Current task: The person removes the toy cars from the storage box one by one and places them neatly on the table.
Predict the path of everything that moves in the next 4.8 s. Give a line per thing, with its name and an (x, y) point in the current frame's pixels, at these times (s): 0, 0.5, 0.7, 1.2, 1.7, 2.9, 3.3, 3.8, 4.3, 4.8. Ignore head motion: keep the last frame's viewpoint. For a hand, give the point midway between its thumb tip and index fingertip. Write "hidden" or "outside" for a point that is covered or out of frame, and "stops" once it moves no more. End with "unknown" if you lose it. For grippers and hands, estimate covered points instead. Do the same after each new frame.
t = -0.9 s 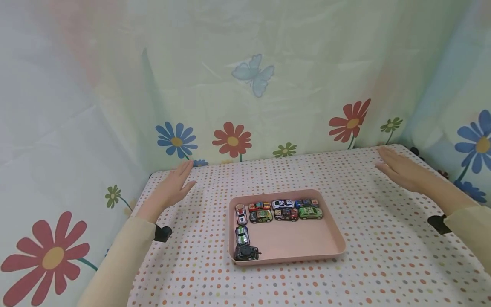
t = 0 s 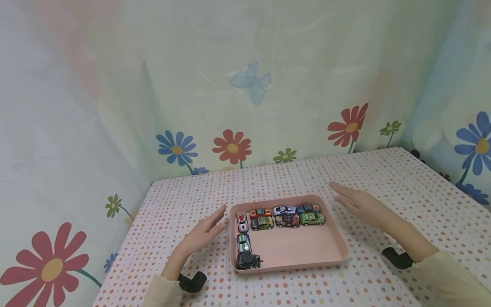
green toy car: (312, 219) (312, 219) (312, 219) (309, 219) (307, 220) (308, 221) (307, 218) (307, 203) (317, 177) (330, 180)
left hand: (236, 215) (242, 222) stops
right hand: (343, 191) (322, 212) (321, 216) (319, 219) (317, 219) (317, 220) (317, 218) (318, 201) (329, 177) (340, 180)

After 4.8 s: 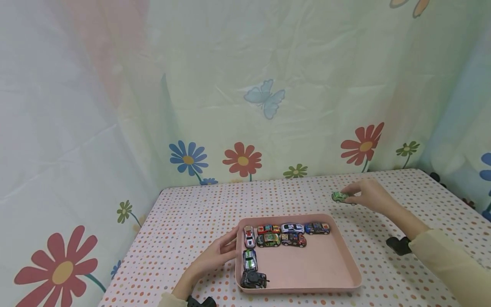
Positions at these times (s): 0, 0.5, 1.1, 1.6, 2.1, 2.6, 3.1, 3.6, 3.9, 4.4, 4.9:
green toy car: (342, 197) (345, 210) stops
right hand: (354, 197) (356, 210) (357, 213) (353, 202) (332, 193) (323, 218) (324, 226) stops

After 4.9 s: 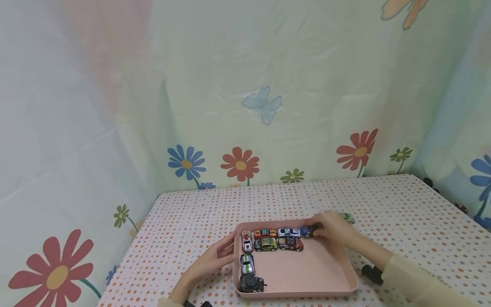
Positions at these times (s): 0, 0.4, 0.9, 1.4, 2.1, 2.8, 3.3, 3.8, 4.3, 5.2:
blue toy car: (311, 230) (311, 223) (320, 209) (333, 204) (343, 215) (343, 225) (344, 227) stops
right hand: (321, 229) (324, 223) (331, 209) (344, 204) (354, 215) (354, 225) (353, 228) (352, 228) (345, 214) (300, 230)

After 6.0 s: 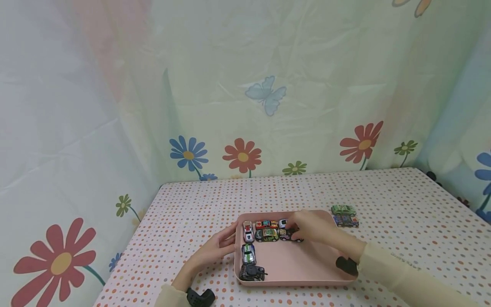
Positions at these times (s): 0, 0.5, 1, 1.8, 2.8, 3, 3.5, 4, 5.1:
black and red toy car: (291, 235) (290, 234) (291, 235) (304, 216) (337, 207) (343, 211) (349, 223) (350, 229) (351, 232)
right hand: (300, 235) (299, 235) (299, 234) (312, 216) (346, 209) (355, 212) (359, 223) (359, 229) (359, 232)

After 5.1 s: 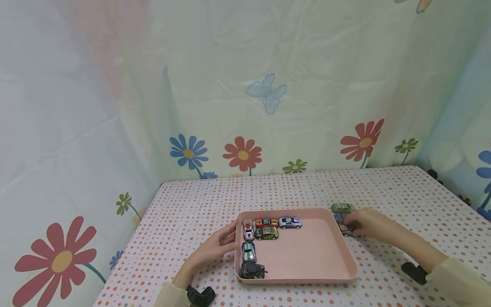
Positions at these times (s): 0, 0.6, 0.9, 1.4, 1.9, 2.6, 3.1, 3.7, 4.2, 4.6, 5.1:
white toy police car: (290, 223) (290, 223) (290, 223) (290, 223) (290, 224) (290, 224) (291, 225) (292, 223) (295, 216) (303, 209) (319, 205)
right hand: (360, 231) (328, 210) (306, 219) (298, 225) (298, 224) (296, 224) (298, 225) (299, 222) (304, 215) (312, 208) (328, 205)

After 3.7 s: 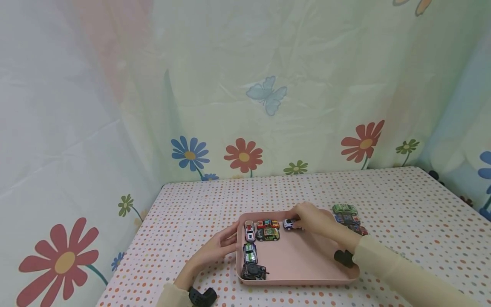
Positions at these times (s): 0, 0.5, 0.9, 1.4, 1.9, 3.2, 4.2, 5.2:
white toy police car: (293, 224) (296, 217) (303, 210) (319, 206) (343, 209) (358, 245) (356, 243) hidden
right hand: (300, 223) (305, 216) (313, 209) (329, 206) (355, 210) (364, 244) (357, 242) (341, 226)

